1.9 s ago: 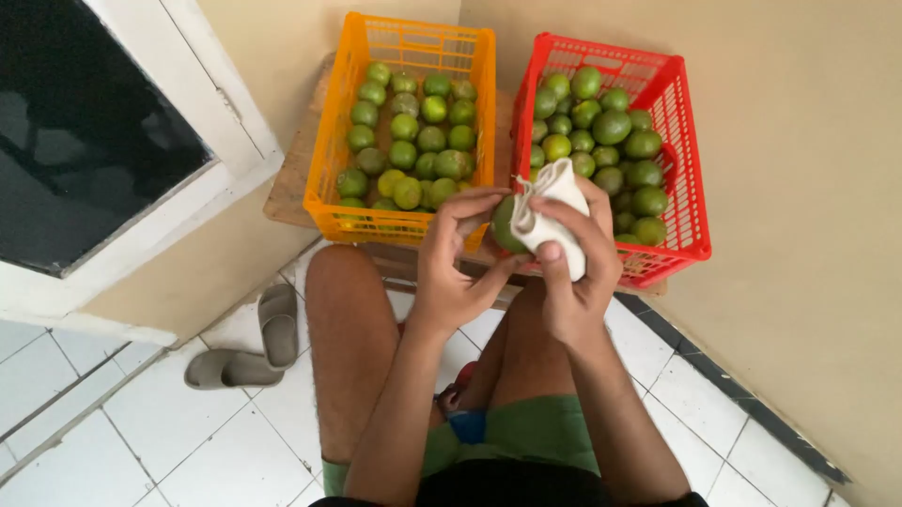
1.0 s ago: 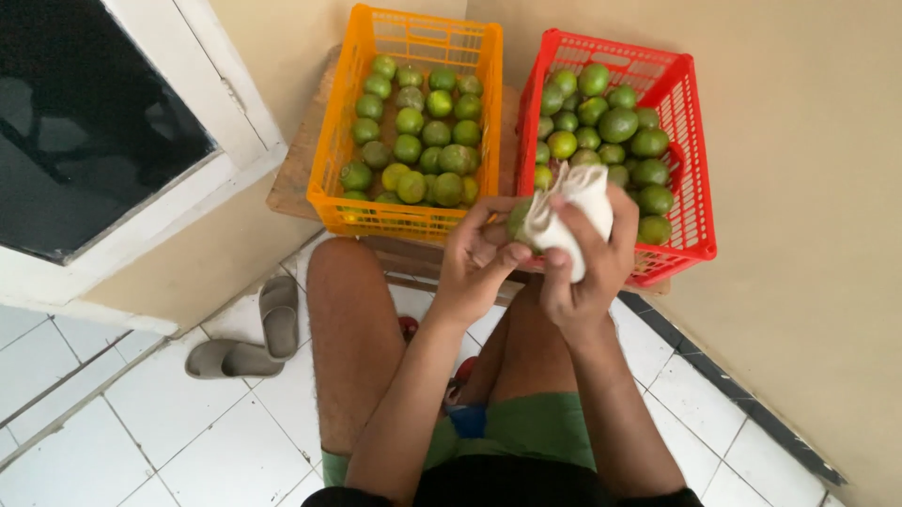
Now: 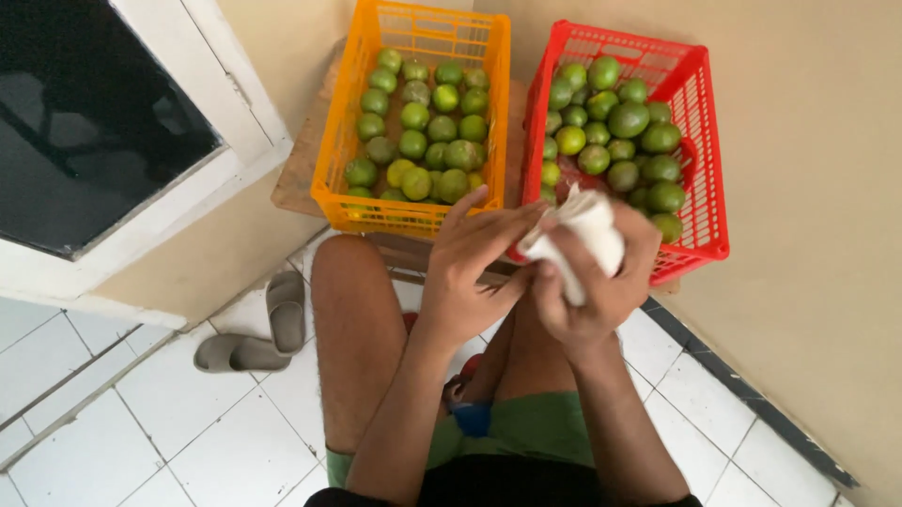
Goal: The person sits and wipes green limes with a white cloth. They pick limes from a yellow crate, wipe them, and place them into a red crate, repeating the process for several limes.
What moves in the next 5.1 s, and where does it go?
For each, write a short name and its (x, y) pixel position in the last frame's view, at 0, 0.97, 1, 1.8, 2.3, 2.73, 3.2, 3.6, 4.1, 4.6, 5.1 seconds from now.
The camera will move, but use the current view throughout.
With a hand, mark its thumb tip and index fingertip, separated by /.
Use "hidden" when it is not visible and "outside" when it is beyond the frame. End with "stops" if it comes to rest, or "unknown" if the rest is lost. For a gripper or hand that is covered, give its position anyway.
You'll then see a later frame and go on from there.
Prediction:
white cloth: (581, 239) (583, 226) (586, 215) (563, 220) (573, 220) (563, 216) (584, 222) (576, 213) (577, 220) (576, 229) (585, 234)
large pale green lime: (540, 230) (541, 237) (544, 241) (526, 222) (541, 233) (522, 213) (548, 229) (548, 239) (546, 228) (537, 228) (545, 237)
left hand: (550, 259)/(549, 214) (546, 267)/(535, 207) (552, 275)/(540, 209) (529, 249)/(533, 194) (540, 259)/(535, 206) (540, 238)/(528, 186) (561, 257)/(526, 195) (559, 277)/(540, 210) (564, 257)/(546, 193) (556, 255)/(541, 196) (560, 260)/(551, 213)
right hand: (546, 263)/(552, 227) (577, 267)/(567, 209) (606, 259)/(580, 196) (551, 234)/(554, 188) (577, 235)/(558, 200) (554, 254)/(544, 206) (584, 272)/(589, 211) (590, 254)/(567, 200) (579, 253)/(571, 203) (561, 268)/(549, 221) (573, 278)/(570, 225)

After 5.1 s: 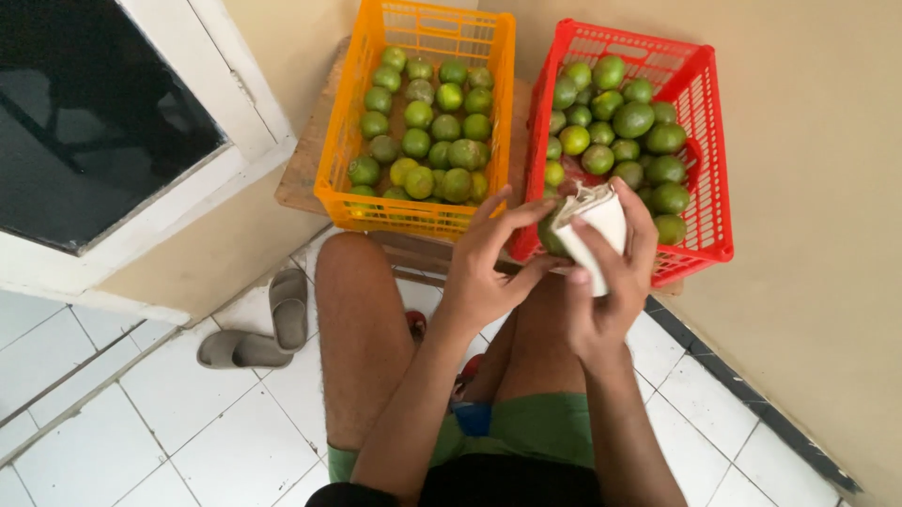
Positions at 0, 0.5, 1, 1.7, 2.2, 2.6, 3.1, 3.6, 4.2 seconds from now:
white cloth: (592, 230) (586, 235) (574, 226) (567, 260) (568, 215) (595, 165) (587, 167) stops
large pale green lime: (551, 232) (546, 226) (540, 220) (547, 237) (509, 190) (380, 145) (418, 129) (381, 183) hidden
left hand: (566, 256)/(557, 208) (564, 256)/(571, 223) (563, 246)/(535, 204) (555, 262)/(558, 217) (517, 226)/(486, 179) (390, 166)/(346, 140) (423, 142)/(415, 109) (382, 202)/(377, 172) (378, 197)/(372, 186)
right hand: (579, 273)/(576, 221) (561, 260)/(557, 216) (548, 252)/(547, 206) (597, 219)/(548, 205) (595, 205)/(575, 178) (591, 165)/(608, 136) (582, 162)/(595, 154) stops

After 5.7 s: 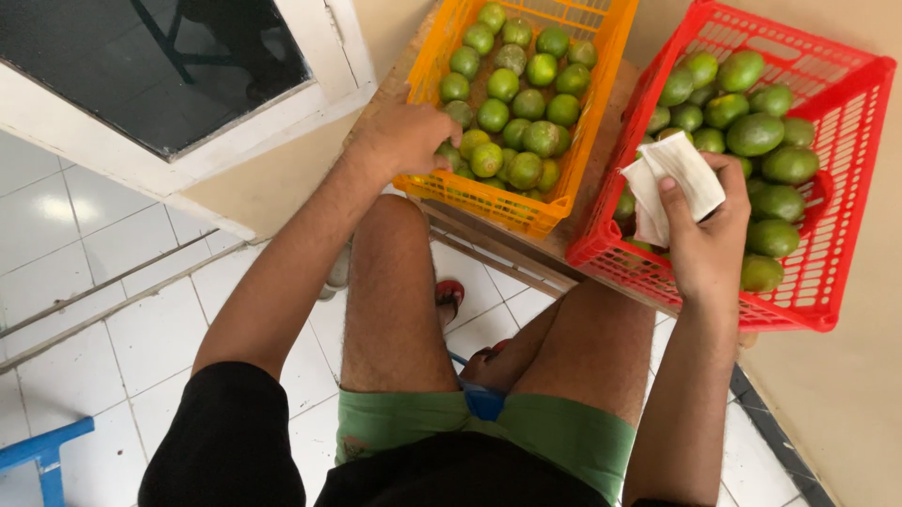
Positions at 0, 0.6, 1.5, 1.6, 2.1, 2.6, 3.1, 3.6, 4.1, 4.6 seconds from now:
left hand: (447, 171)/(455, 144) (487, 169)/(501, 132) (530, 187)/(536, 153) (525, 192)/(529, 157) (538, 147)/(538, 146) (536, 150)/(532, 121) (517, 135)/(523, 121) (515, 140)/(514, 111) (547, 143)/(545, 117) (531, 149)/(529, 118)
right hand: (670, 178)/(690, 170) (670, 177)/(691, 170) (686, 177)/(711, 156) (685, 178)/(710, 157) stops

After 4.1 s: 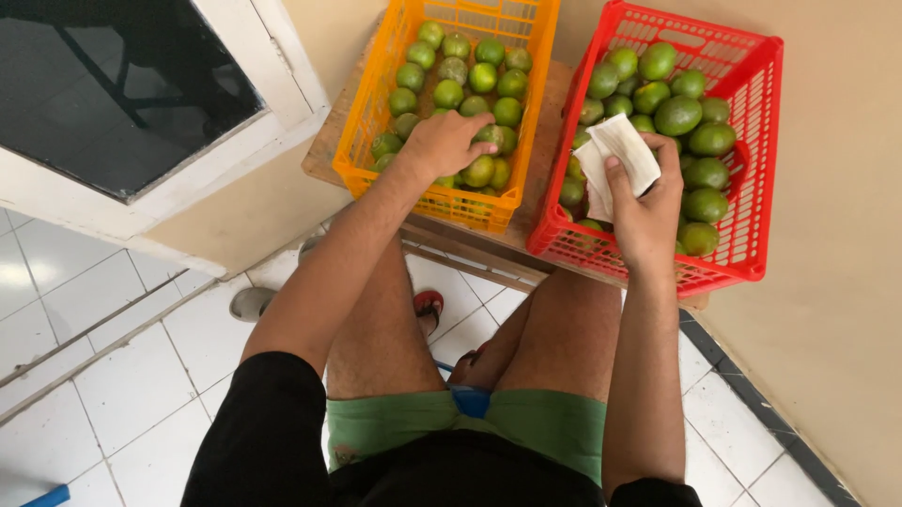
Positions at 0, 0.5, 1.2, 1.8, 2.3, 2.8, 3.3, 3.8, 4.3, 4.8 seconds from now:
white cloth: (616, 162) (615, 162) (617, 162) (616, 160) (616, 159) (616, 158) (617, 159) (764, 169) (710, 177) (724, 184)
mottled green lime: (489, 138) (472, 141) hidden hidden hidden hidden hidden (444, 149) stops
olive-green lime: (476, 170) (476, 170) (476, 170) (471, 172) (471, 181) (441, 178) stops
left hand: (495, 143)/(491, 119) (480, 149)/(474, 121) (461, 136)/(452, 139) (476, 179)/(479, 158) (492, 177)/(475, 177) (486, 159)/(485, 170) (503, 131)/(506, 130) (605, 189)/(604, 177) (581, 183)/(579, 184) (585, 203)/(583, 145)
right hand: (613, 158)/(629, 138) (613, 160)/(630, 139) (611, 159)/(627, 139) (615, 156)/(631, 147) (614, 156)/(632, 146) (616, 155)/(629, 146) (615, 155)/(631, 146) (767, 172)/(788, 156) (711, 192)/(725, 170) (735, 197)/(763, 140)

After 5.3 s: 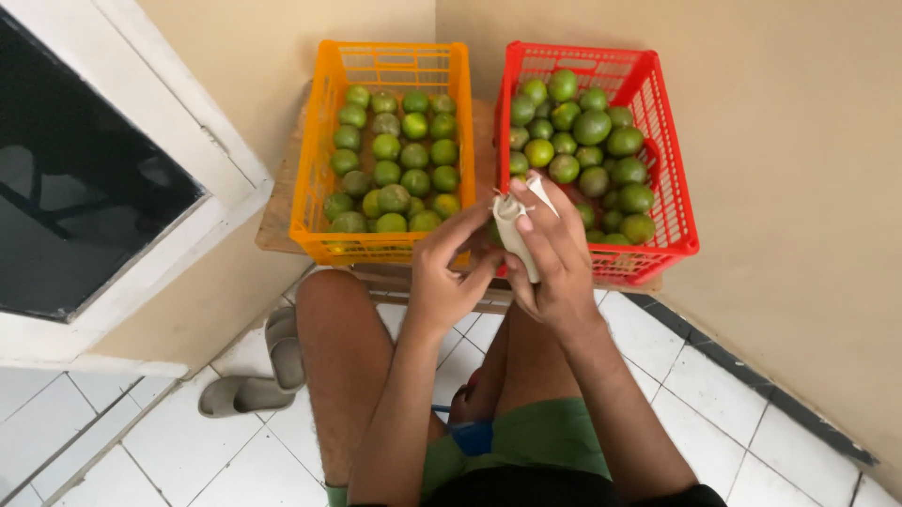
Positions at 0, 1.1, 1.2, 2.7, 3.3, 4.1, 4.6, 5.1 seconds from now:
white cloth: (519, 221) (544, 217) (540, 223) (554, 249) (535, 249) (555, 233) (584, 219) (569, 215)
left hand: (506, 243)/(499, 199) (496, 240)/(479, 194) (497, 241)/(483, 194) (510, 257)/(500, 210) (520, 264)/(506, 211) (510, 260)/(488, 203) (516, 259)/(495, 202) (509, 270)/(496, 220)
right hand: (501, 254)/(512, 211) (564, 206)/(541, 184) (524, 258)/(529, 222) (545, 288)/(539, 238) (564, 268)/(556, 220) (576, 223)/(544, 200) (588, 216)/(593, 186) (581, 223)/(568, 181)

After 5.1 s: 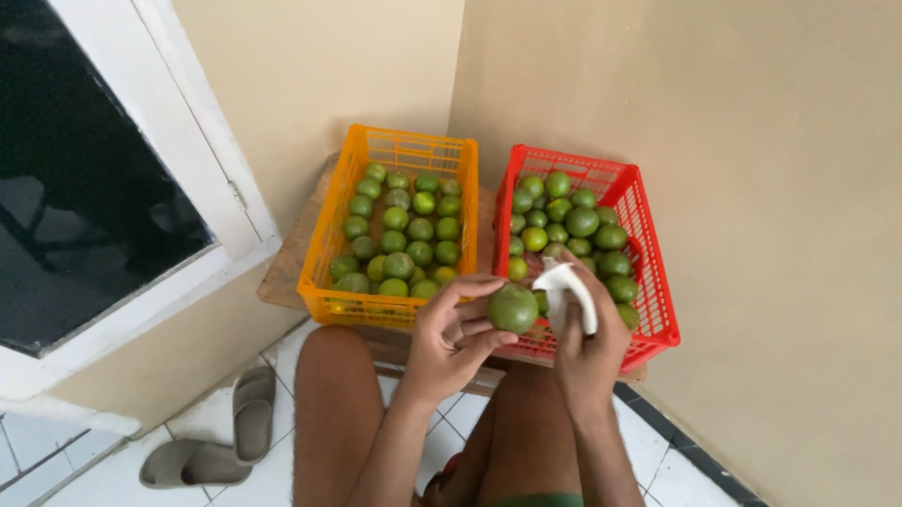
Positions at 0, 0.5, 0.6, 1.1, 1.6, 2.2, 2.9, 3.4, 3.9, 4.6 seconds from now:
white cloth: (567, 293) (563, 288) (573, 299) (527, 303) (526, 307) (546, 300) (559, 309) (557, 306) (539, 325) (546, 333)
green lime: (513, 308) (514, 307) (516, 308) (509, 316) (513, 312) (518, 307) (520, 307) (535, 334) (516, 323) (530, 306)
left hand: (513, 336)/(504, 290) (516, 338)/(505, 288) (524, 338)/(507, 292) (517, 326)/(510, 287) (523, 328)/(518, 289) (521, 330)/(509, 287) (522, 328)/(521, 283) (527, 355)/(544, 313) (515, 347)/(523, 298) (531, 330)/(530, 289)
right hand: (577, 301)/(567, 263) (581, 297)/(561, 263) (584, 297)/(578, 266) (526, 332)/(517, 279) (523, 328)/(508, 292) (559, 299)/(526, 277) (541, 316)/(577, 274) (570, 322)/(550, 283) (545, 350)/(533, 305) (562, 321)/(550, 284)

